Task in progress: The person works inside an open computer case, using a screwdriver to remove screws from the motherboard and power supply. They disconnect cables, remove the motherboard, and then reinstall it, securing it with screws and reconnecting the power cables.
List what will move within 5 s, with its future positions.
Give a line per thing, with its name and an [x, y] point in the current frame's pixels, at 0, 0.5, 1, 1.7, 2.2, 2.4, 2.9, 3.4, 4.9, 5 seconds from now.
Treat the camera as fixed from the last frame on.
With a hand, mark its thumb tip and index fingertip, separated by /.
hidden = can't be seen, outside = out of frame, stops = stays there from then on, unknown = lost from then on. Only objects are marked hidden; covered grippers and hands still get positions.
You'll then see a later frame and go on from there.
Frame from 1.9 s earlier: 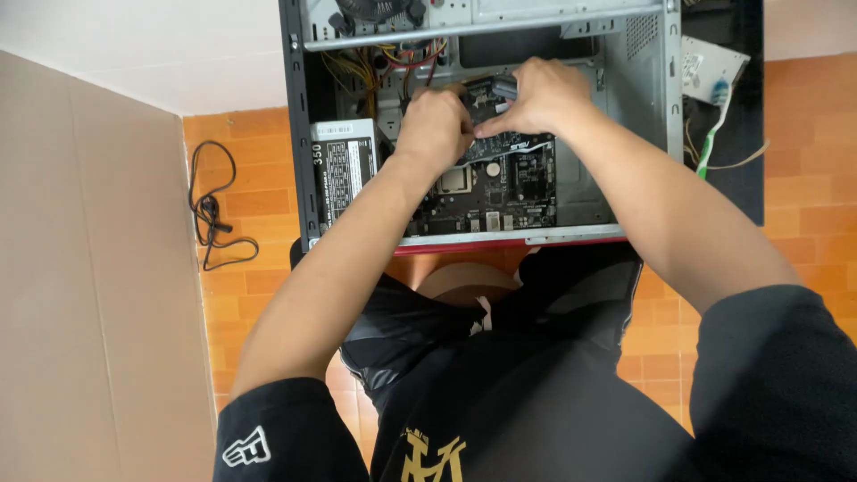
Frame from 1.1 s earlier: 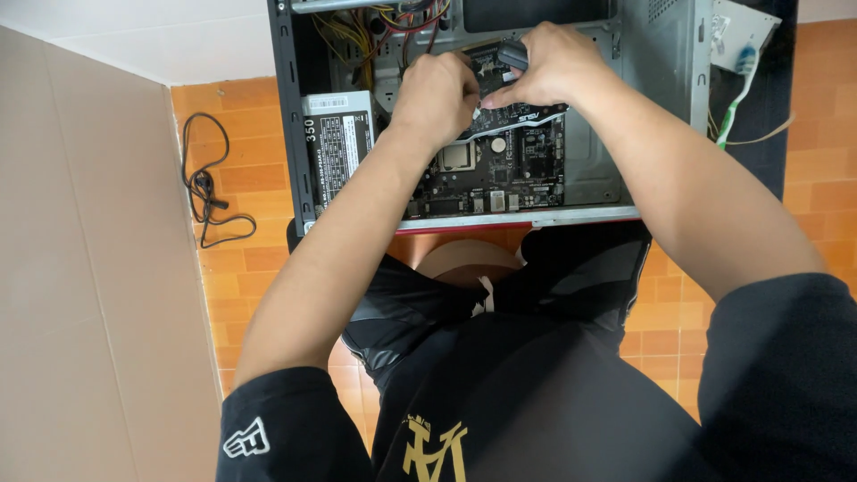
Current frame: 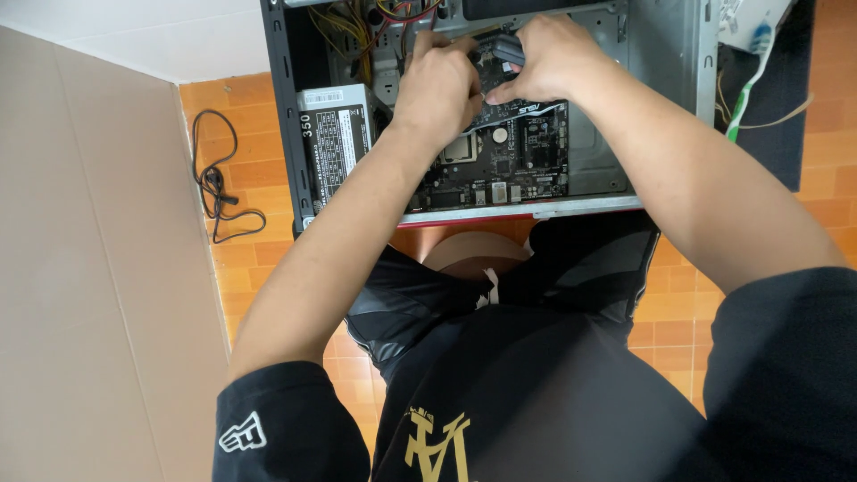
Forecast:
left hand: [476, 103]/[471, 99] [458, 96]/[485, 90] [469, 111]/[489, 102] [473, 102]/[481, 94] [459, 100]/[492, 93] [496, 100]/[474, 101] [482, 99]/[476, 91] [464, 105]/[481, 97] [476, 107]/[475, 79] [471, 103]/[476, 84]

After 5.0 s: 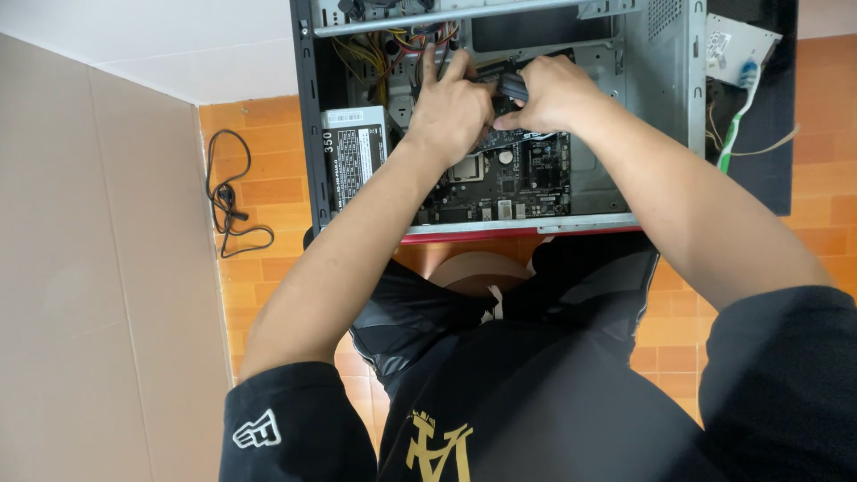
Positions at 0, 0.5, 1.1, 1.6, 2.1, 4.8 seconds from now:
black-handled screwdriver: [513, 87] [513, 86] [512, 87] [514, 83] [569, 12] hidden
ASUS graphics card: [501, 108] [498, 108] [498, 108] [497, 102] [506, 98] [517, 93]
left hand: [478, 126]/[483, 110] [477, 121]/[491, 108] [484, 133]/[489, 113] [496, 139]/[493, 89] [506, 145]/[505, 78] unknown
right hand: [493, 129]/[527, 114] [492, 127]/[526, 115] [492, 127]/[526, 114] [498, 123]/[525, 114] [545, 45]/[541, 27] [760, 189]/[754, 182]

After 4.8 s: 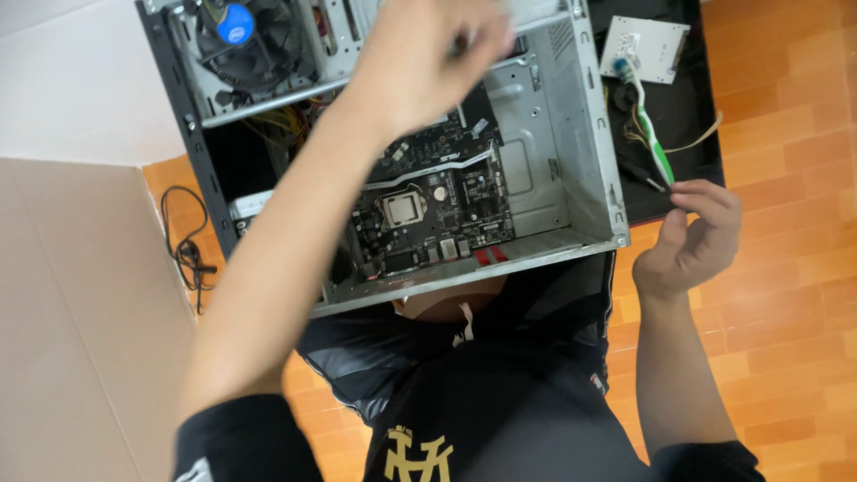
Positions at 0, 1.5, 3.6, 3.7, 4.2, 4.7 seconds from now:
open computer case: [395, 100] [402, 103] [416, 104] stops
ASUS graphics card: [428, 141] [428, 109] hidden hidden hidden hidden
right hand: [683, 210]/[676, 203] [448, 260]/[460, 228] [419, 235]/[423, 201] [394, 210]/[397, 174] [354, 183]/[331, 147] [399, 124]/[392, 106]

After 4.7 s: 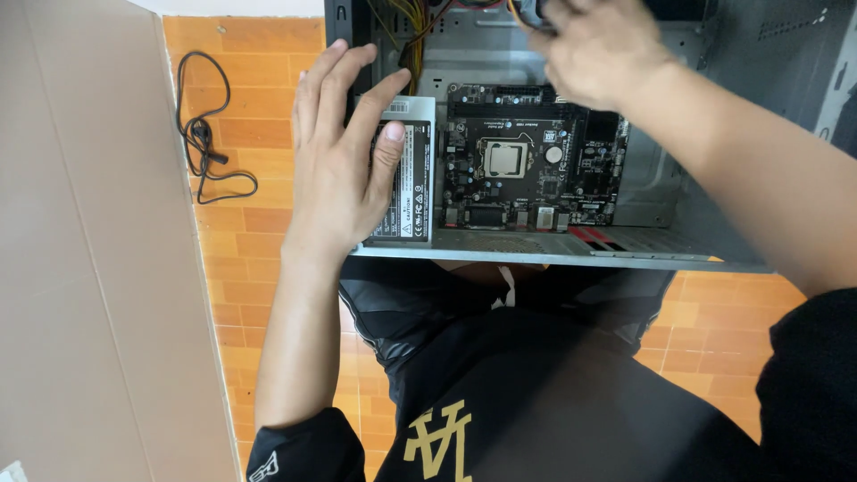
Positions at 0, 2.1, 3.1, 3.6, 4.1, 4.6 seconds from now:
open computer case: [583, 43] [583, 43] [617, 38] [668, 24] [694, 9] [679, 58]
right hand: [547, 62]/[541, 37] [507, 88]/[483, 63] [622, 260]/[661, 266] [683, 244]/[733, 255] [703, 227]/[774, 248] [737, 197]/[801, 216]

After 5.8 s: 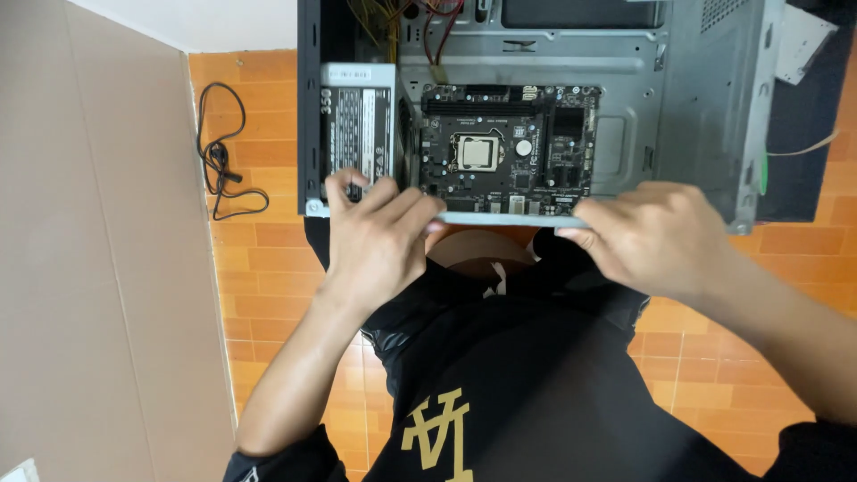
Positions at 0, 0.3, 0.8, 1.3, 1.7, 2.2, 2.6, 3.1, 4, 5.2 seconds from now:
open computer case: [538, 27] [540, 25] [546, 28] [544, 37] [541, 35] [551, 28] [551, 28] [542, 22] [529, 46] [517, 16]
left hand: [437, 205]/[433, 218] [436, 209]/[441, 221] [353, 158]/[303, 118] [363, 135]/[318, 96] [359, 124]/[328, 81] [359, 126]/[337, 86] [363, 125]/[336, 83] [349, 126]/[328, 84] [303, 134]/[273, 85] [464, 78]/[457, 61]
right hand: [563, 230]/[609, 233] [563, 234]/[601, 237] [789, 77]/outside [811, 69]/[796, 76] [809, 55]/[781, 52] [766, 30]/[737, 59] [761, 29]/[746, 48] [783, 27]/[741, 40] [785, 67]/[763, 26] [702, 161]/[735, 134]

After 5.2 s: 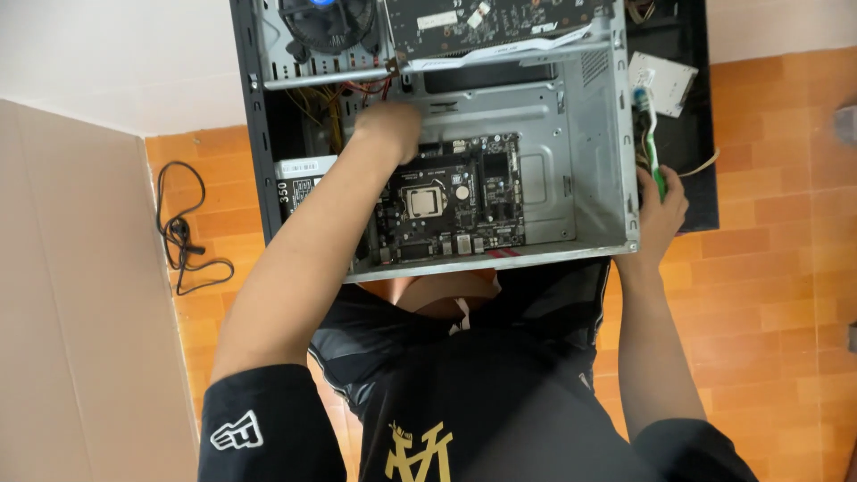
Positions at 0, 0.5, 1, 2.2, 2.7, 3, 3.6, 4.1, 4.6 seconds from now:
black-handled screwdriver: hidden hidden hidden [487, 103] [489, 106] [490, 107] [496, 114] [495, 110] [503, 118]
left hand: [406, 148]/[399, 134] [376, 129]/[379, 120] [375, 130]/[377, 120] [479, 118]/[475, 101] [477, 121]/[477, 107] [477, 120]/[476, 107] [501, 130]/[485, 112] [503, 119]/[476, 104] [499, 123]/[488, 105]
right hand: [617, 195]/[636, 171] [648, 172]/[665, 152] [636, 181]/[647, 175] [481, 129]/[502, 128] [483, 137]/[503, 134] [486, 136]/[508, 134] [495, 140]/[518, 140] [503, 129]/[526, 132] [499, 136]/[515, 141]

